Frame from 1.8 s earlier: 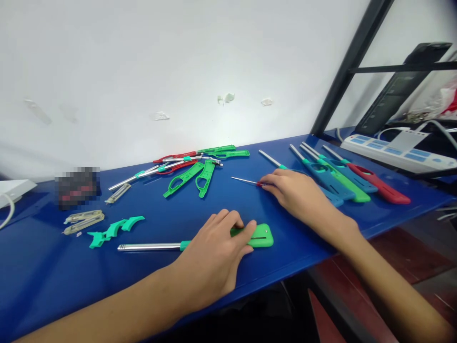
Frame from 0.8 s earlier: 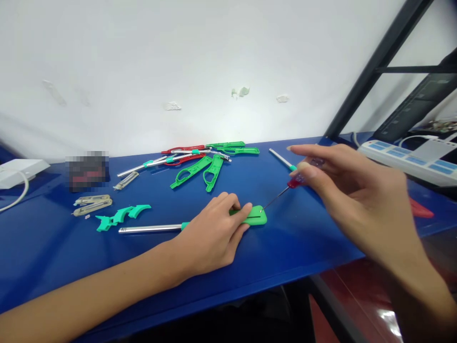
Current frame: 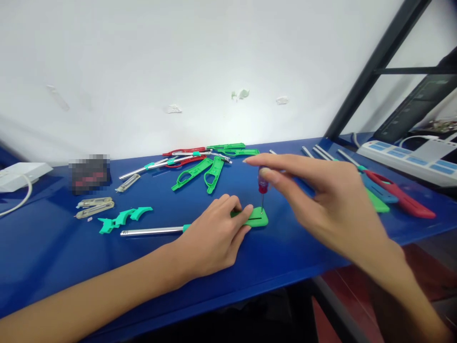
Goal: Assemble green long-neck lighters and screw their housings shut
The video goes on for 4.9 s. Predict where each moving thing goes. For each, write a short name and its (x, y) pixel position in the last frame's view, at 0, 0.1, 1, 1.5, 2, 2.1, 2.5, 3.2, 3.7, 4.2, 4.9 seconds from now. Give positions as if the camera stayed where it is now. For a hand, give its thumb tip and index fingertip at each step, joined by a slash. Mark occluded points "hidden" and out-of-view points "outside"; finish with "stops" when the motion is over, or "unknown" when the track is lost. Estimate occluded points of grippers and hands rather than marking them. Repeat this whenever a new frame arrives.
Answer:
small screwdriver with purple and red handle: (263, 191) (265, 191) (266, 190) (269, 187) (268, 188) (269, 190) (270, 188) (272, 189) stops
left hand: (248, 226)/(255, 211) (248, 225)/(255, 211) (248, 226)/(255, 212) (248, 226)/(255, 211) (248, 226)/(254, 214) (248, 226)/(254, 213) (250, 229)/(254, 214) (251, 229)/(255, 218) (251, 229)/(253, 218) (252, 229)/(251, 228) (251, 229)/(251, 224)
right hand: (264, 175)/(250, 168) (265, 173)/(256, 165) (266, 175)/(253, 166) (273, 167)/(256, 158) (266, 171)/(257, 158) (261, 176)/(262, 167) (265, 173)/(265, 172) (270, 173)/(264, 171) (274, 175)/(266, 175) (273, 177)/(267, 181) (277, 171)/(258, 165)

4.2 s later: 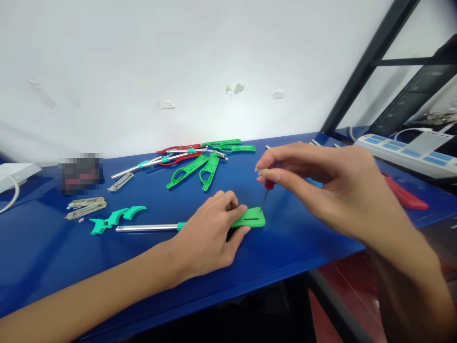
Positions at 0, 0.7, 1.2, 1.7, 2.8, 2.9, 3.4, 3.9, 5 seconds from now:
green long-neck lighter: (201, 224) (200, 226) (200, 226) (199, 226) (191, 201) (179, 193) (181, 194) (186, 193) (195, 180)
small screwdriver with purple and red handle: (268, 188) (268, 187) (263, 187) (269, 189) (295, 196) stops
left hand: (248, 226)/(247, 225) (247, 226)/(247, 221) (247, 227)/(248, 221) (248, 226)/(249, 220) (241, 198)/(240, 188) (237, 190)/(238, 178) (226, 186)/(230, 186) (249, 197)/(241, 197) (249, 188)/(252, 202)
right hand: (266, 172)/(260, 176) (270, 165)/(251, 160) (264, 168)/(248, 150) (263, 173)/(262, 171) (266, 163)/(259, 182) (258, 175)/(252, 193) (251, 183)/(232, 174) (269, 180)/(235, 168) (259, 180)/(251, 202)

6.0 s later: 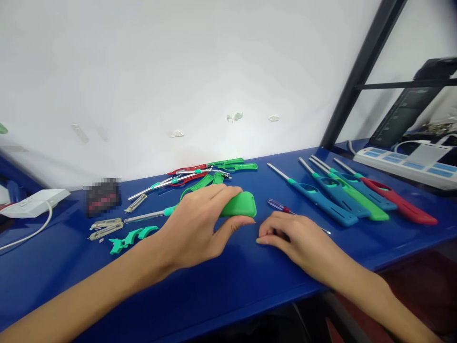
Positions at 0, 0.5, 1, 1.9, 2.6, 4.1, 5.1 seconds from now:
green long-neck lighter: (196, 209) (205, 214) (210, 222) (204, 227) (207, 227) (210, 227) (199, 226)
left hand: (250, 217)/(243, 197) (261, 235)/(252, 214) (266, 250)/(259, 225) (268, 251)/(264, 223) (268, 254)/(266, 223) (276, 256)/(273, 222) (254, 234)/(243, 237)
right hand: (258, 234)/(261, 241) (259, 225)/(261, 256) (266, 235)/(278, 271) (261, 239)/(269, 267) (267, 238)/(271, 270) (272, 246)/(269, 274) (269, 226)/(247, 219)

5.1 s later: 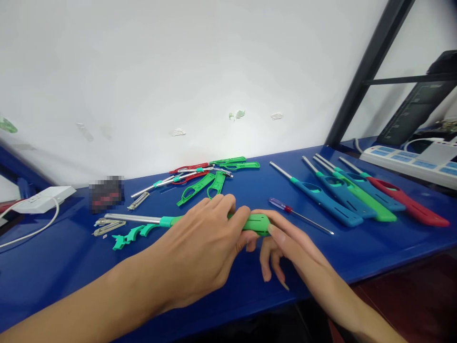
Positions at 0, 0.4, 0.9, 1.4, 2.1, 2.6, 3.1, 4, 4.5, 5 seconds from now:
green long-neck lighter: (198, 224) (204, 224) (210, 224) (210, 222) (212, 226) (211, 228) (211, 226) (210, 223) (211, 228) (209, 235)
left hand: (252, 233)/(242, 236) (255, 234)/(249, 227) (256, 233)/(255, 234) (259, 231)/(252, 226) (259, 242)/(246, 235) (260, 244)/(242, 234) (258, 244)/(242, 234) (257, 239)/(247, 232) (263, 243)/(256, 235) (263, 244)/(251, 247)
right hand: (268, 225)/(247, 218) (276, 223)/(248, 213) (276, 222)/(250, 214) (273, 222)/(250, 208) (270, 232)/(256, 202) (267, 238)/(247, 214) (275, 232)/(250, 214) (262, 223)/(256, 247) (269, 225)/(266, 261) (271, 226)/(265, 256)

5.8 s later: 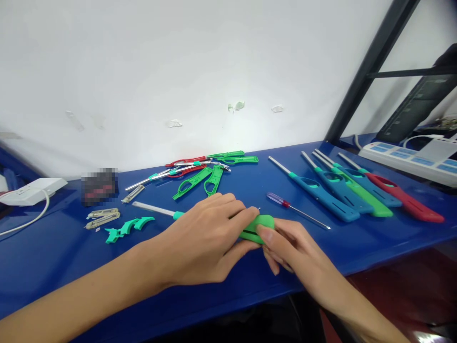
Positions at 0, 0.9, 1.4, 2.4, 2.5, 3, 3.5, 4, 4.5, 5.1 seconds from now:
green long-neck lighter: (210, 222) (209, 229) (211, 224) (220, 218) (221, 221) (219, 227) (219, 223) (215, 225) (203, 253) (210, 255)
left hand: (258, 240)/(257, 221) (262, 253)/(242, 248) (265, 239)/(254, 251) (267, 246)/(278, 227) (267, 251)/(281, 226) (274, 253)/(288, 256) (272, 254)/(291, 229) (262, 247)/(272, 227) (266, 269)/(245, 280) (266, 272)/(243, 279)
right hand: (258, 225)/(275, 258) (276, 231)/(261, 224) (272, 240)/(259, 226) (283, 232)/(270, 259) (282, 235)/(265, 256) (289, 247)/(257, 219) (296, 247)/(264, 224) (259, 256)/(264, 255) (270, 259)/(265, 254) (286, 281)/(271, 260)

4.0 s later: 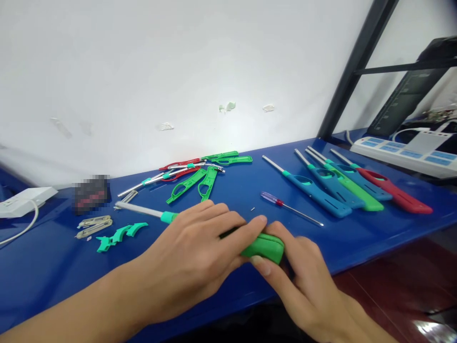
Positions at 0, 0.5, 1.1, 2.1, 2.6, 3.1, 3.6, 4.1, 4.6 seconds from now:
green long-neck lighter: (205, 230) (194, 258) (201, 260) (201, 257) (200, 261) (205, 263) (205, 259) (204, 246) (210, 240)
left hand: (252, 249)/(262, 228) (256, 272)/(237, 283) (257, 275)/(235, 283) (257, 268)/(238, 276) (255, 272)/(238, 286) (259, 277)/(237, 290) (260, 272)/(237, 289) (238, 212)/(245, 253) (240, 238)/(231, 256)
right hand: (250, 258)/(255, 257) (261, 262)/(257, 256) (275, 284)/(262, 262) (271, 268)/(263, 264) (261, 286)/(261, 265) (255, 274)/(265, 276) (257, 265)/(268, 283) (267, 250)/(269, 264) (268, 244)/(259, 240)

